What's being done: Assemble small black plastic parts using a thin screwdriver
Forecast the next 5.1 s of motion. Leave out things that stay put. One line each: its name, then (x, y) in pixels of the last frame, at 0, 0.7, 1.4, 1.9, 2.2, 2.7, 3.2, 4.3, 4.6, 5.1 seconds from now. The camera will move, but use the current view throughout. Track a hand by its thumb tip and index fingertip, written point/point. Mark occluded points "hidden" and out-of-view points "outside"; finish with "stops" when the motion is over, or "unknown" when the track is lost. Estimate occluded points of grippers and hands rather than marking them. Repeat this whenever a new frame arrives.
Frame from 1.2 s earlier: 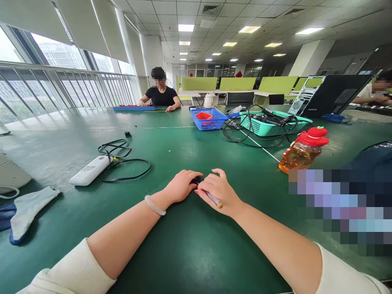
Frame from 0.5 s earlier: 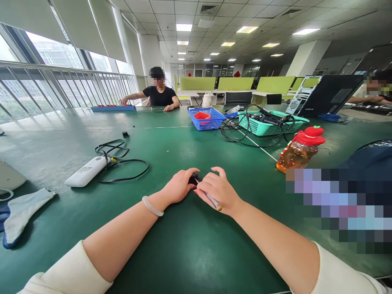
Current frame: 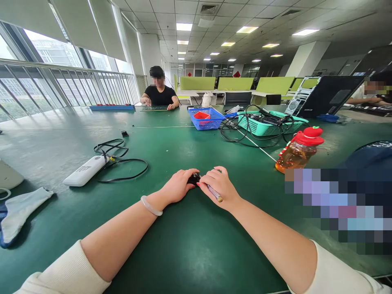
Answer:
thin silver screwdriver: (213, 191) (224, 179) (216, 186) (217, 182) (214, 188) (215, 183) (209, 191) (209, 194) (210, 197) (213, 187)
right hand: (201, 181)/(203, 187) (210, 170)/(212, 183) (201, 178)/(205, 189) (201, 177)/(204, 187) (201, 180)/(204, 189) (202, 177)/(205, 189) (198, 183)/(203, 192) (196, 186)/(204, 196) (196, 189)/(202, 199) (198, 185)/(206, 186)

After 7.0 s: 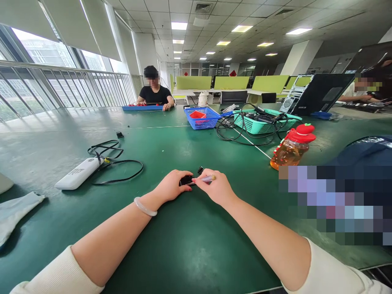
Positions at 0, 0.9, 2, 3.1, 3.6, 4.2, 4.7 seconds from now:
thin silver screwdriver: (205, 180) (206, 177) (214, 169) (215, 175) stops
black plastic housing block: (186, 180) (185, 179) (186, 181) (189, 186) (188, 186) (147, 205) (94, 215)
left hand: (191, 188)/(193, 176) (191, 182)/(193, 171) (191, 184)/(192, 176) (192, 188)/(194, 187) (193, 190)/(192, 188) (155, 207)/(154, 203) (103, 217)/(106, 212)
right hand: (193, 179)/(200, 185) (199, 176)/(200, 180) (210, 166)/(211, 174) (210, 169)/(214, 178) (211, 170)/(214, 178) (212, 168)/(216, 173) (210, 168)/(216, 173)

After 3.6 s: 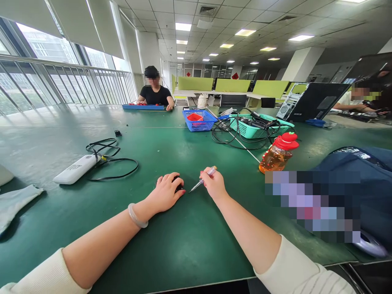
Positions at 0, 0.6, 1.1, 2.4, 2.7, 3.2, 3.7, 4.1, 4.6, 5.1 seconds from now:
black plastic housing block: (179, 186) (139, 202) (90, 209) (93, 207) (91, 208) (91, 208) (91, 207) (88, 206) (94, 208) (172, 191)
thin black plastic cover frame: hidden hidden hidden hidden hidden (73, 195) (95, 202) hidden hidden hidden
left hand: (183, 190)/(183, 187) (146, 203)/(146, 200) (98, 211)/(101, 207) (92, 200)/(99, 194) (90, 207)/(95, 192) (72, 203)/(76, 188) (93, 214)/(99, 197) (92, 213)/(97, 196) (95, 213)/(101, 199) (172, 194)/(176, 189)

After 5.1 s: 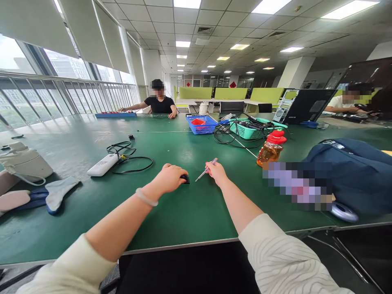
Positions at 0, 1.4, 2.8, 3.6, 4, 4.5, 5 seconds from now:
thin silver screwdriver: (206, 170) (195, 181) (202, 177) (208, 170) (204, 173) (206, 173) (203, 175)
right hand: (204, 163)/(207, 167) (187, 180)/(193, 187) (194, 171)/(196, 180) (205, 160)/(206, 171) (197, 165)/(201, 176) (200, 163)/(203, 176) (196, 168)/(203, 178)

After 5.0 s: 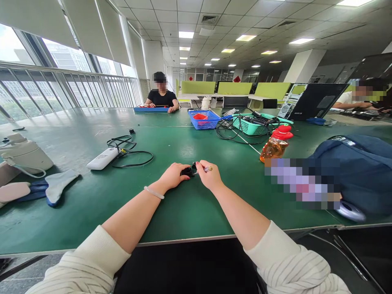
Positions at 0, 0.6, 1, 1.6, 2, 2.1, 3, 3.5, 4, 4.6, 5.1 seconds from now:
thin silver screwdriver: (204, 170) (201, 170) (205, 168) (212, 161) (209, 164) (209, 164) (210, 166) stops
black plastic housing block: (187, 171) (186, 171) (187, 172) (186, 172) (185, 171) (186, 171) (188, 175) (192, 180) (135, 193) (105, 194) (105, 194)
thin black plastic cover frame: hidden hidden hidden (180, 166) hidden hidden hidden hidden hidden (105, 185) (96, 185)
left hand: (189, 178)/(191, 167) (189, 177)/(191, 167) (189, 176)/(190, 167) (180, 167)/(183, 164) (187, 170)/(188, 164) (191, 173)/(191, 165) (195, 179)/(193, 168) (196, 184)/(195, 180) (140, 194)/(142, 190) (109, 188)/(112, 176) (99, 187)/(102, 178)
right hand: (197, 162)/(204, 173) (194, 164)/(197, 173) (198, 160)/(200, 170) (208, 154)/(208, 163) (205, 156)/(206, 165) (205, 156)/(205, 165) (212, 152)/(209, 166) (215, 151)/(212, 165) (214, 152)/(212, 166) (213, 153)/(211, 166) (211, 154)/(210, 166)

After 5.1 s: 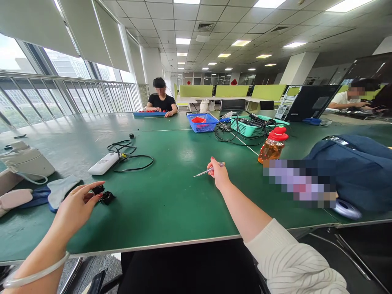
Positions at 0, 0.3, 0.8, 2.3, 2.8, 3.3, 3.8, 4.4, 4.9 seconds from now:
left hand: (102, 191)/(104, 183) (96, 191)/(99, 182) (101, 196)/(112, 189) (114, 186)/(108, 190) (99, 187)/(96, 183) (88, 192)/(87, 182) (102, 198)/(109, 188) (96, 204)/(111, 190) (106, 199)/(109, 188)

